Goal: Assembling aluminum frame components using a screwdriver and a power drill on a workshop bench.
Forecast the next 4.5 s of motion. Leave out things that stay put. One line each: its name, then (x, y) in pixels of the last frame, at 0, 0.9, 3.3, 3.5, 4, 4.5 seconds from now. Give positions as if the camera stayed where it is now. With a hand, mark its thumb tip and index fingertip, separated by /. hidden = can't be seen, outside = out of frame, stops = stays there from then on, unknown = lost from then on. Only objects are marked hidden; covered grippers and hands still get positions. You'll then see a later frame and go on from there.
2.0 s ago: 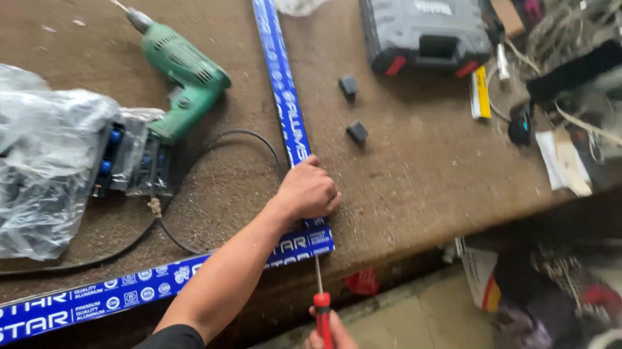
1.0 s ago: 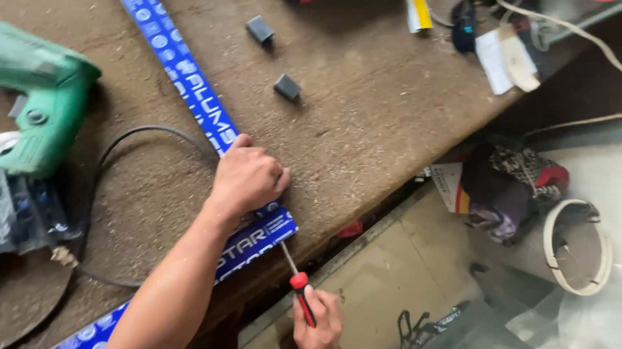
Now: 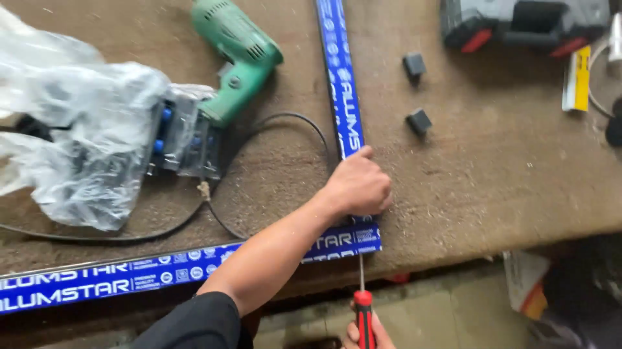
red and black screwdriver: (363, 302) (361, 299) hidden (362, 287) (357, 288) (424, 279)
left hand: (391, 194)/(370, 198) (385, 189)/(362, 197) (387, 190)/(353, 198) (397, 188)/(365, 192) (393, 190)/(355, 193) (378, 146)/(362, 148)
right hand: (375, 318)/(356, 315) (350, 316)/(369, 308) unknown

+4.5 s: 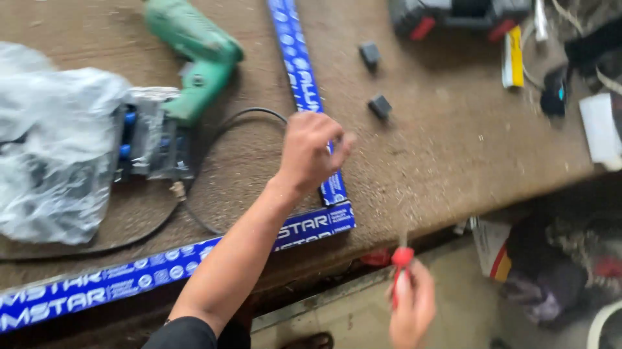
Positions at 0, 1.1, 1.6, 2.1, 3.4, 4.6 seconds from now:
red and black screwdriver: (402, 260) (420, 132) stops
green power drill: (197, 47) (351, 263) (337, 331) (320, 323) (304, 333) (294, 330)
left hand: (350, 137)/(334, 141) outside (370, 188)/(349, 185) (369, 194)/(331, 191) (369, 213)/(335, 209) (366, 209)/(330, 203)
right hand: (401, 276)/(405, 260) outside outside outside outside outside/(333, 330)

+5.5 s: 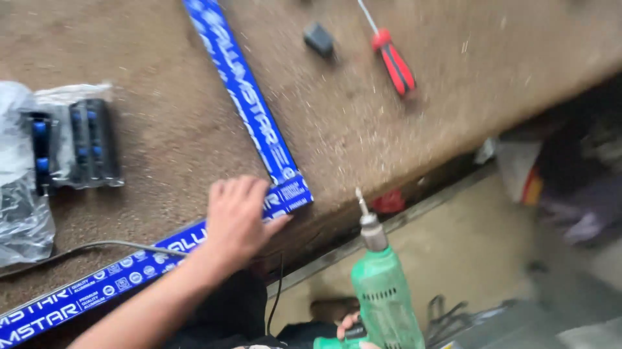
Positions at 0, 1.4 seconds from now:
left hand: (287, 219)/(264, 188) (309, 207)/(267, 175)

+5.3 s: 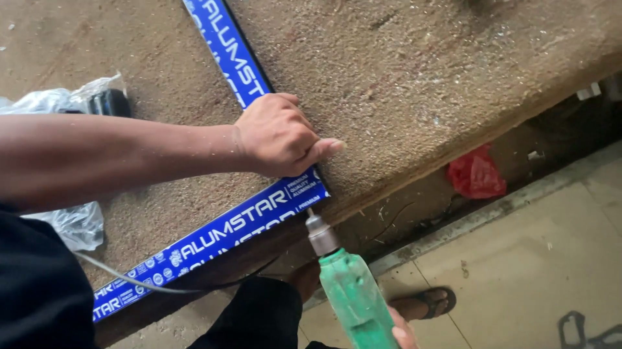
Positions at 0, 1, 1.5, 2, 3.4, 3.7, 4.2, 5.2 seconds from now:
red and black screwdriver: outside outside outside outside outside outside outside (404, 283)
green power drill: (356, 301) hidden hidden hidden outside stops
left hand: (338, 150)/(286, 154) (315, 125)/(302, 128) (318, 222)/(300, 184) (314, 224)/(285, 177) (332, 208)/(293, 180) (332, 213)/(288, 180) (334, 214)/(287, 174) (287, 135)/(282, 130)

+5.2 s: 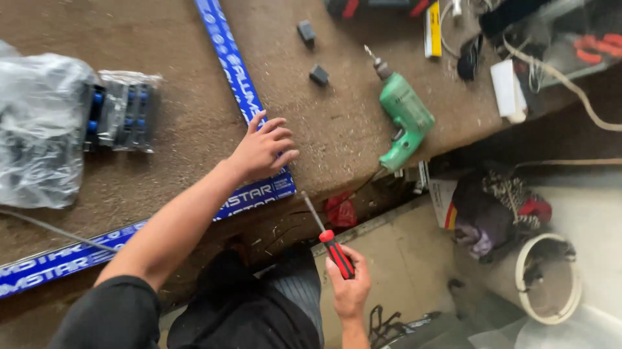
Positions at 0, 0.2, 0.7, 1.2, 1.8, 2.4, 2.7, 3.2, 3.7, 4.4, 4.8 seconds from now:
red and black screwdriver: (328, 238) (322, 246) (328, 222) (318, 222) (309, 224) (286, 226) (284, 225) (288, 229) (288, 227) (278, 229) (286, 228)
left hand: (296, 155)/(288, 152) (300, 163)/(280, 164) (302, 151)/(274, 150) (307, 164)/(306, 164) unknown
right hand: (329, 262)/(340, 250) (324, 267)/(335, 258) (323, 251)/(336, 256) (315, 250)/(328, 256) (301, 252)/(316, 260) (282, 260)/(279, 257) (279, 252)/(279, 254) (284, 257)/(285, 246) (277, 248)/(285, 238) (269, 252)/(263, 238) (271, 249)/(279, 234)

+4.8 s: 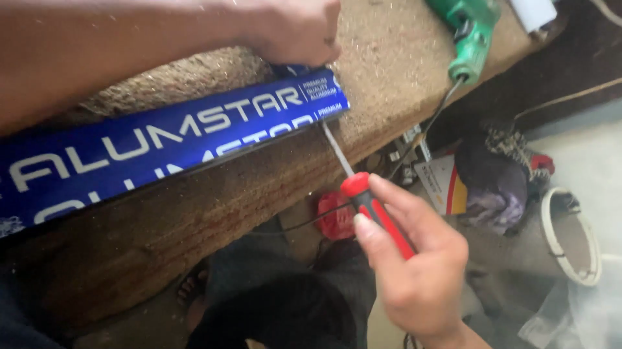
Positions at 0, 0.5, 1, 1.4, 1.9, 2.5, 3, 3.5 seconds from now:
red and black screwdriver: (358, 188) (358, 192) (357, 193) (361, 197) (362, 184) (389, 173) (365, 199) (306, 302)
left hand: (333, 58)/(309, 51) (339, 47)/(297, 56) (345, 50)/(295, 58) (333, 54)/(302, 52) (348, 48)/(313, 33) (330, 42)/(273, 21) (337, 42)/(283, 21) (336, 45)/(284, 25)
right hand: (362, 224)/(369, 186) (366, 233)/(372, 199) (360, 221)/(373, 195) (376, 219)/(361, 196) (375, 219)/(381, 190) (393, 197)/(404, 172) (370, 216)/(381, 197) (312, 293)/(342, 318)

